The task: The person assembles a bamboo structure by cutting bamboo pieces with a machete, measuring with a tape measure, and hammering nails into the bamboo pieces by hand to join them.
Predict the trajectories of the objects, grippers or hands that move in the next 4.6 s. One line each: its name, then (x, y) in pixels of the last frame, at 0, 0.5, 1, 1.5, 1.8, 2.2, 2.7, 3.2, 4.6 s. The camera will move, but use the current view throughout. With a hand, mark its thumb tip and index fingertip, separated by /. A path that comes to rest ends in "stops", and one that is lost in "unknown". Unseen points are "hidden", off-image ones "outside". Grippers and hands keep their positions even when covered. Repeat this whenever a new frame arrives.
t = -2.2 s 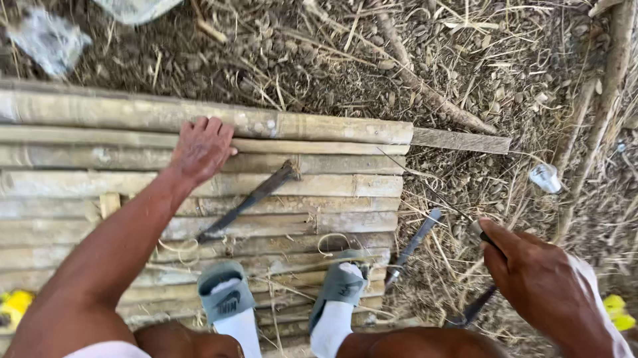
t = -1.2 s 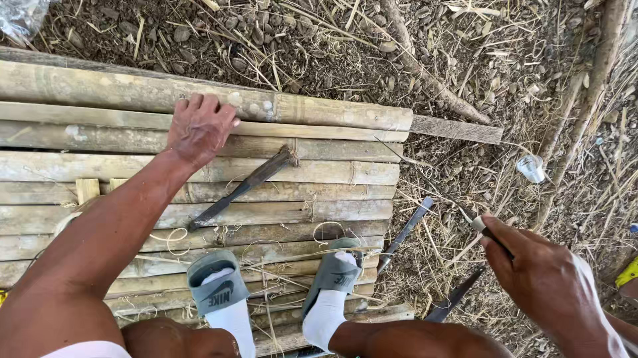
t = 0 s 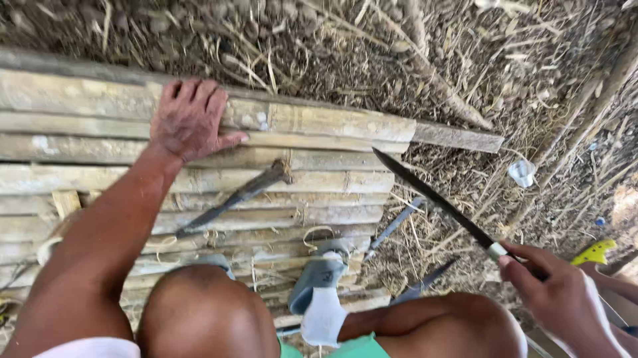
long machete with silver collar: (454, 214) (458, 213) (454, 215) (440, 219) (406, 228) (395, 230) (390, 229) (366, 237) (441, 198)
left hand: (246, 141)/(219, 92) (247, 143)/(220, 96) (247, 142)/(220, 96) (247, 138)/(221, 87) (245, 143)/(219, 96) (245, 137)/(220, 88) (242, 132)/(218, 86) (241, 137)/(217, 87) (231, 137)/(206, 86)
right hand: (504, 266)/(508, 249) (501, 266)/(504, 237) (497, 275)/(501, 249) (480, 277)/(485, 261) (434, 290)/(440, 277) (417, 300)/(426, 283) (408, 286)/(402, 283) (388, 291)/(379, 302) (505, 266)/(496, 235)

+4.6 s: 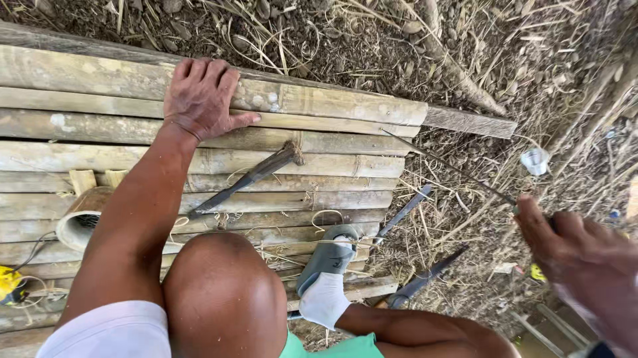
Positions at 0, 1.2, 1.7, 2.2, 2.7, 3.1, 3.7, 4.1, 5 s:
long machete with silver collar: (469, 177) (471, 207) (430, 132) (389, 160) stops
bamboo cup of nails: (84, 221) (84, 221) (84, 221) outside (244, 173) (374, 247) (361, 354) outside (301, 233)
claw hammer with grey and black handle: (293, 315) (293, 315) (293, 315) (293, 315) (293, 315) (293, 315) (293, 315) outside (459, 239)
dark chisel with frayed wooden handle: (246, 180) (246, 180) (246, 180) (184, 185) (278, 179) (274, 191) (269, 209) stops
left hand: (256, 121)/(230, 70) (256, 121)/(229, 68) (197, 128)/(152, 76) outside (220, 157)/(203, 146) (356, 225)/(346, 210) (346, 331)/(341, 319) (330, 342)/(327, 330) (255, 201)/(241, 186)
right hand: (537, 244)/(527, 213) (499, 269)/(509, 257) (412, 175)/(420, 171) (198, 204)/(184, 177) (298, 196)/(299, 186) (356, 277)/(368, 270) (330, 354)/(329, 351) (287, 340)/(290, 345) (381, 264)/(379, 258)

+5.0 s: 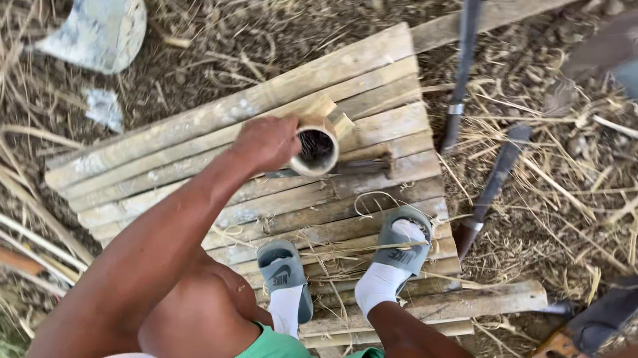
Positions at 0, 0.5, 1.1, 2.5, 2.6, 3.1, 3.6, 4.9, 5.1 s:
bamboo cup of nails: (314, 147) (278, 120) stops
claw hammer with grey and black handle: (620, 75) (457, 151) (423, 132) (433, 124) (429, 124) (434, 130) (436, 136) (472, 117) (470, 131)
left hand: (297, 146)/(289, 140) (285, 133)/(285, 134) (329, 114)/(324, 118) (375, 83)/(370, 79) (376, 84)/(372, 78) (359, 91)/(359, 83) (359, 92)/(352, 80) (366, 95)/(353, 81) (364, 96)/(353, 81)
right hand: (525, 192)/(525, 188) (546, 231)/(507, 217) (427, 191)/(445, 175) (427, 182)/(440, 178) (426, 178)/(439, 178) (427, 181)/(440, 172) (439, 185)/(454, 180) (457, 165)/(465, 168) (457, 181)/(463, 188)

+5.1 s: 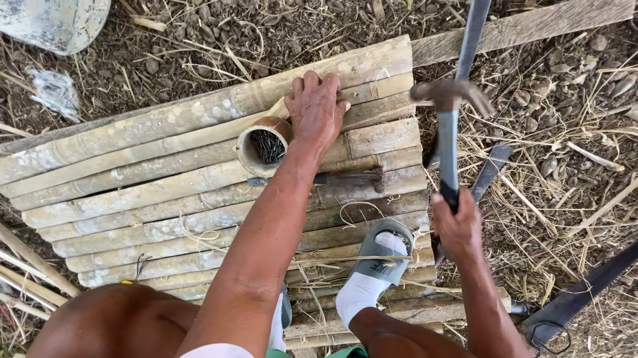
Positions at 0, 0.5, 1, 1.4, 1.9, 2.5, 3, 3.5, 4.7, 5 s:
claw hammer with grey and black handle: (448, 139) (426, 177) (425, 177) (438, 151) (414, 145) (469, 125) (462, 129) (410, 131) (419, 113) (438, 140)
left hand: (348, 108)/(336, 91) (400, 76)/(398, 69) (368, 7)/(358, 11) (327, 105)/(325, 90) (326, 105)/(326, 92) (319, 107)/(325, 93) (330, 108)/(327, 91) (331, 107)/(311, 57) (334, 106)/(311, 65) (334, 111)/(309, 69)
right hand: (438, 196)/(442, 202) (428, 217)/(429, 227) (427, 214)/(430, 226) (438, 203)/(448, 203) (422, 194)/(435, 189) (447, 174)/(448, 181) (449, 177)/(451, 183) (418, 183)/(431, 178) (425, 172)/(435, 170) (426, 184)/(431, 190)

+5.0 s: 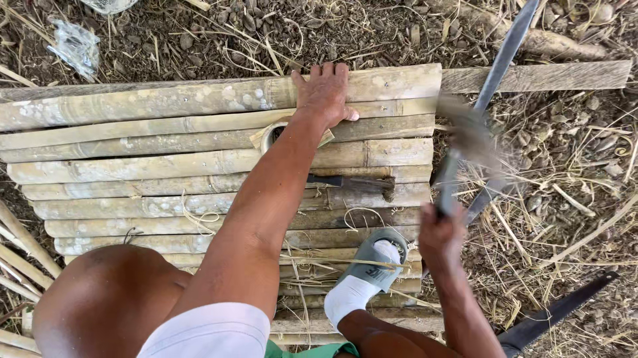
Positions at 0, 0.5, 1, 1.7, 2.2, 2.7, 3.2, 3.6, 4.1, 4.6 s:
bamboo cup of nails: (272, 136) (272, 136) (272, 136) (272, 136) (272, 136) (272, 136) (262, 171) (119, 202) (63, 218) (63, 218)
claw hammer with grey and black handle: (454, 167) (410, 149) (413, 148) (423, 152) (419, 148) (435, 143) (373, 241) (331, 267) (198, 197) (211, 206)
left hand: (357, 121)/(342, 76) (356, 119)/(342, 80) (357, 119)/(341, 78) (356, 123)/(341, 80) (340, 113)/(337, 74) (309, 73)/(300, 67) (265, 155)/(263, 147) (138, 181)/(142, 177) (109, 172)/(102, 160) (132, 162)/(128, 148)
right hand: (435, 205)/(437, 212) (419, 194)/(425, 195) (425, 199)/(435, 194) (435, 195)/(446, 196) (433, 191)/(447, 190) (450, 194)/(465, 191) (389, 290)/(404, 290) (370, 313)/(384, 302) (249, 218)/(247, 198) (348, 190)/(361, 165)

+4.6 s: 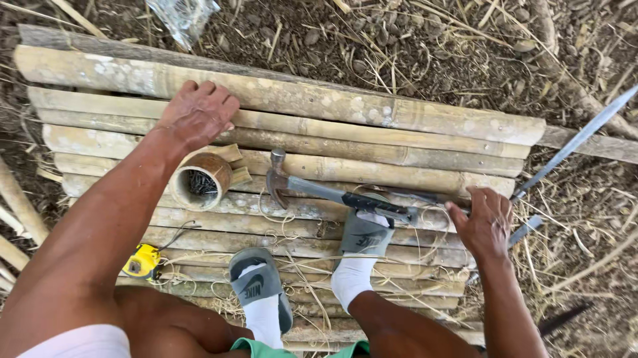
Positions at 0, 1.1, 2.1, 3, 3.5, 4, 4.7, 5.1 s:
long machete with silver collar: (568, 146) (568, 146) (584, 146) hidden hidden (372, 157) (218, 157) (255, 140)
left hand: (228, 127)/(226, 109) (246, 118)/(237, 63) (165, 132)/(123, 110) (261, 137)/(253, 107) (92, 137)/(89, 127) (100, 128)/(105, 127) (128, 136)/(136, 140) (132, 138)/(140, 146)
right hand: (445, 210)/(464, 192) (362, 211)/(372, 192) (543, 201)/(550, 200) unknown

